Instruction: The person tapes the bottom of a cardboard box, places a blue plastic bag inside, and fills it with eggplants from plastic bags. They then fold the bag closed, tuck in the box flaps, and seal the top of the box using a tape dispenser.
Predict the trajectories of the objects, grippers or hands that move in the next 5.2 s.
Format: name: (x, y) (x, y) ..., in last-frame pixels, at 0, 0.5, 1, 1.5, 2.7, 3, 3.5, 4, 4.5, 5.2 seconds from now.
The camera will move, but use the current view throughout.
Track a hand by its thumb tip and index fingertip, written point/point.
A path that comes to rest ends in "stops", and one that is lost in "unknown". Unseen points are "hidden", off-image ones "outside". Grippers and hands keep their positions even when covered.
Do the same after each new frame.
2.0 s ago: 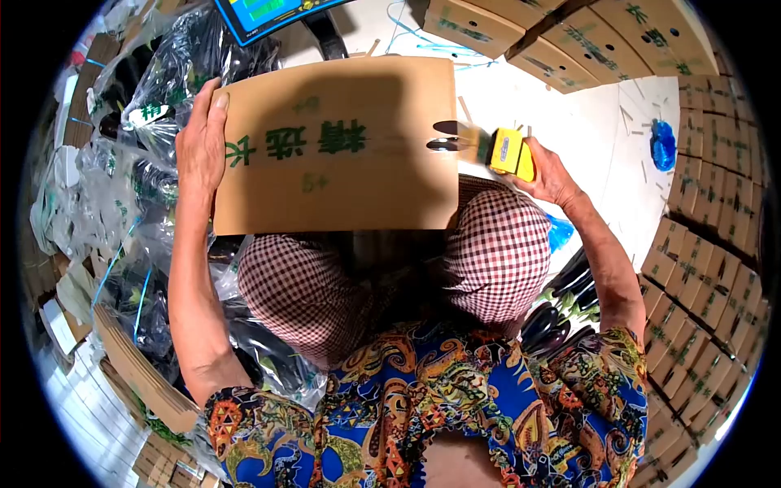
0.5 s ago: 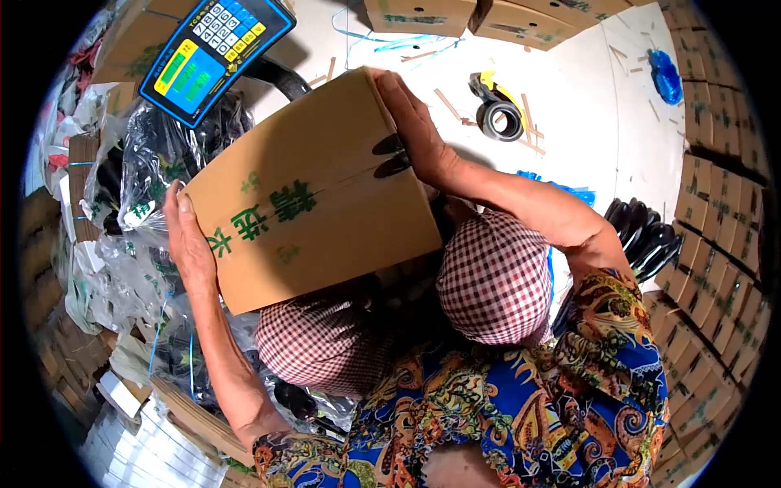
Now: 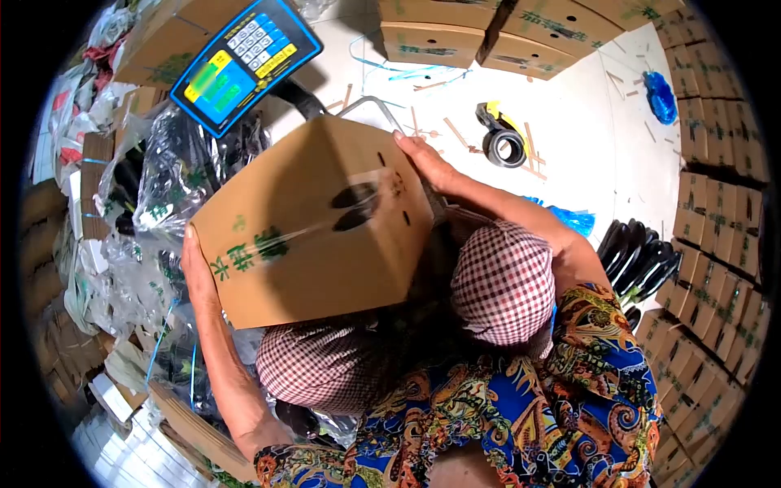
cardboard box with green print: (315, 226) (288, 288) (273, 337) (309, 285) (426, 267) stops
blue plastic bag: hidden hidden hidden hidden (571, 259) (571, 259) (564, 249) (588, 300) (625, 267) (470, 228)
left hand: (186, 224)/(203, 215) (188, 256)/(207, 238) (228, 252)/(214, 212) (252, 266)/(264, 231) (289, 276)/(283, 265) (230, 282)/(240, 275) (225, 268)/(228, 261) (227, 266)/(228, 249) (557, 319)/(565, 265) (309, 202)/(309, 178)
right hand: (395, 130)/(385, 146) (386, 72)/(361, 68) (327, 339)/(320, 324) (364, 177)/(387, 171) (607, 195)/(605, 191) (544, 261)/(549, 262) (525, 237)/(525, 240) (579, 246)/(559, 246) (660, 293)/(658, 264) (641, 243)/(636, 188)

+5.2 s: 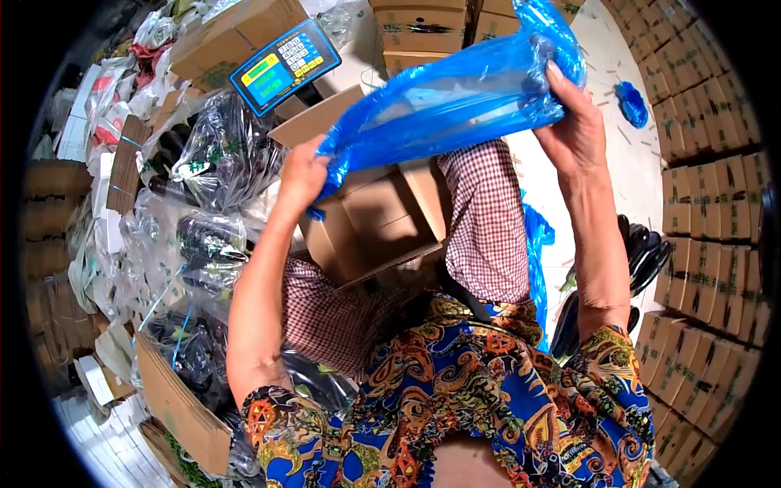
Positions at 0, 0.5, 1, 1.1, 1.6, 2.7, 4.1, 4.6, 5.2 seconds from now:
blue plastic bag: (445, 107) (421, 155) (448, 176) (417, 156) (398, 170) (352, 143) (315, 145) (315, 139) (300, 145)
left hand: (329, 152)/(333, 136) (408, 103)/(404, 76) (453, 140)/(463, 122) (408, 77)/(415, 73) (385, 77)/(376, 41) (231, 140)/(237, 141) (219, 162)/(227, 167) (232, 159)/(239, 161) (229, 181)/(228, 177)
right hand: (556, 72)/(538, 50) (487, 157)/(462, 119) (504, 236)/(464, 215) (504, 273)/(458, 260) (488, 174)/(478, 159) (484, 72)/(481, 72) (367, 86)/(375, 77) (348, 45)/(367, 52) (383, 156)/(376, 145)

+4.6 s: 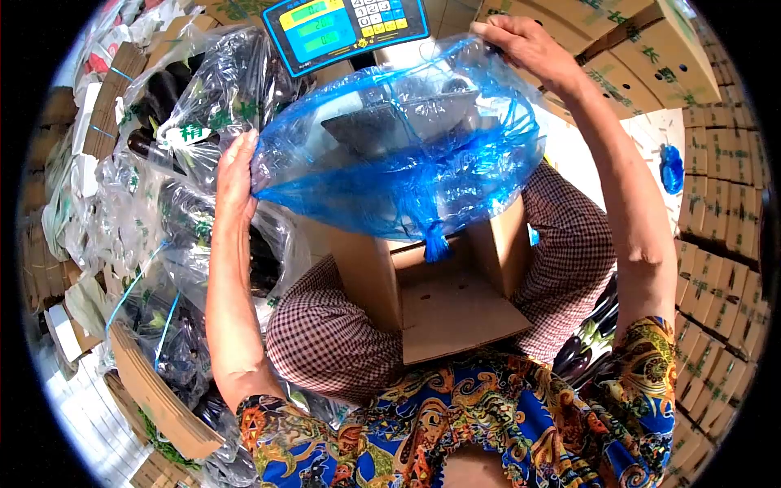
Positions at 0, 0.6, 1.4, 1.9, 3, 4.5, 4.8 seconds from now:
blue plastic bag: (400, 149) (399, 152) (418, 243) (420, 205) (411, 225) (433, 223) (430, 220)
left hand: (253, 132)/(262, 135) (245, 164)/(244, 155) (377, 350)/(385, 346) (399, 317)/(410, 300) (328, 248)/(335, 230) (398, 147)/(405, 131) (377, 111)/(391, 101)
right hand: (474, 30)/(487, 47) (460, 179)/(455, 161) (543, 310)/(532, 307) (503, 287)/(501, 289) (469, 185)/(494, 149) (460, 276)/(462, 277) (459, 270)/(461, 264)

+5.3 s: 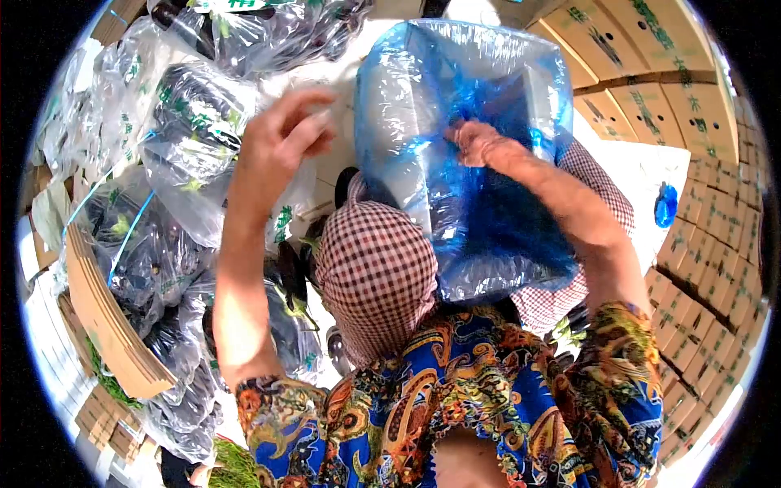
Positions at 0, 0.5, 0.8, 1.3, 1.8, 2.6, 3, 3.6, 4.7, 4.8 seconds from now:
blue plastic bag: (470, 159) (475, 135) (472, 127) (481, 134) (484, 137) (475, 138) (474, 134) (471, 168) stops
clear plastic bag of eggplants: (214, 140) (214, 140) (214, 140) (206, 178) (214, 157) (181, 141) (210, 152) stops
dark purple eggplant: hidden hidden hidden hidden hidden (166, 102) (196, 102) (238, 149) (499, 46) (497, 54)
left hand: (322, 116)/(331, 100) (241, 293)/(245, 292) (303, 291)/(284, 278) (254, 231)/(248, 216) (149, 156)/(118, 156) (115, 79)/(112, 70) (211, 101)/(209, 109) (249, 255)/(264, 238) (559, 98)/outside (541, 101)/outside
right hand: (456, 156)/(454, 142) (484, 210)/(472, 191) (473, 201)/(460, 180) (459, 196)/(452, 186) (451, 180)/(456, 180) (450, 176)/(445, 168) (452, 182)/(449, 173) (420, 162)/(422, 160) (469, 142)/(504, 56) (473, 148)/(497, 61)

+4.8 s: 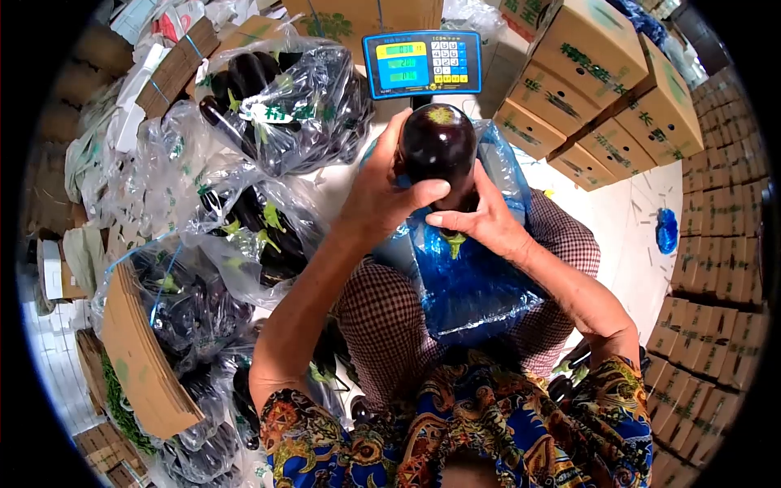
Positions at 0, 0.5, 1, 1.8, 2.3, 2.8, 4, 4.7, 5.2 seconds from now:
clear plastic bag of eggplants: (254, 229) (254, 229) (254, 229) (254, 229) (254, 229) (254, 229) (254, 229) (259, 241) (277, 274)
dark purple eggplant: (439, 156) (437, 180) (436, 186) hidden hidden hidden (404, 207) stops
long dark purple eggplant: (281, 264) (281, 264) (281, 264) (273, 275) (279, 269) (253, 300) (445, 206) (470, 232) (472, 232)
left hand: (451, 184)/(421, 118) (405, 160)/(421, 135) (417, 170)/(423, 156) (262, 274)/(248, 274) (260, 258)/(273, 256) (225, 297)/(262, 267) (376, 181)/(376, 162) (328, 299)/(322, 292) (344, 360)/(348, 343)
right hand: (432, 222)/(447, 158) (436, 241)/(443, 174) (430, 239)/(465, 181) (427, 223)/(443, 220) (436, 236)/(436, 226) (433, 238)/(441, 228) (445, 217)/(470, 200) (459, 227)/(478, 223) (471, 236)/(472, 220)

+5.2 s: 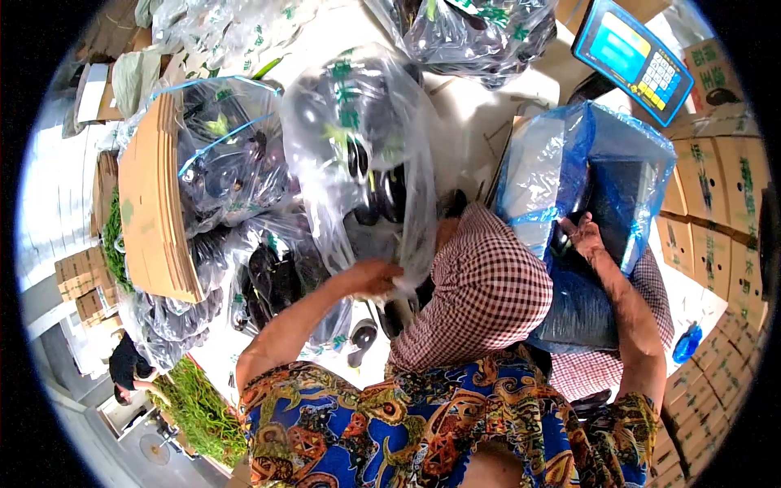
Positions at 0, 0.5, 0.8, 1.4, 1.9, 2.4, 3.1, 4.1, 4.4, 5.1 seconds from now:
clear plastic bag of eggplants: (364, 165) (372, 171) (368, 167) (374, 161) (374, 154) (367, 182) stops
long dark purple eggplant: (567, 228) (596, 206) (596, 206) (596, 206) (596, 206) (596, 206) (596, 206) (596, 206) (596, 206) hidden
plump eggplant with a scarred tip: hidden (316, 110) (316, 110) (342, 114) (344, 136) (349, 148) (406, 122) (408, 168) (400, 166) (258, 266)
left hand: (393, 289)/(403, 271) (360, 124)/(338, 83) (375, 106)/(372, 97) (362, 100)/(341, 82) (308, 139)/(346, 109) (299, 112)/(370, 97) (417, 193)/(389, 97) (404, 205)/(381, 138) (415, 204)/(375, 144) (274, 278)/(249, 267)
right hand: (561, 230)/(568, 215) (578, 214)/(588, 221) (440, 197)/(428, 175) (385, 79)/(392, 62) (392, 94)/(395, 96) (420, 170)/(422, 90) (426, 144)/(385, 95) (454, 96)/(403, 111) (440, 123)/(406, 123) (435, 179)/(431, 174)

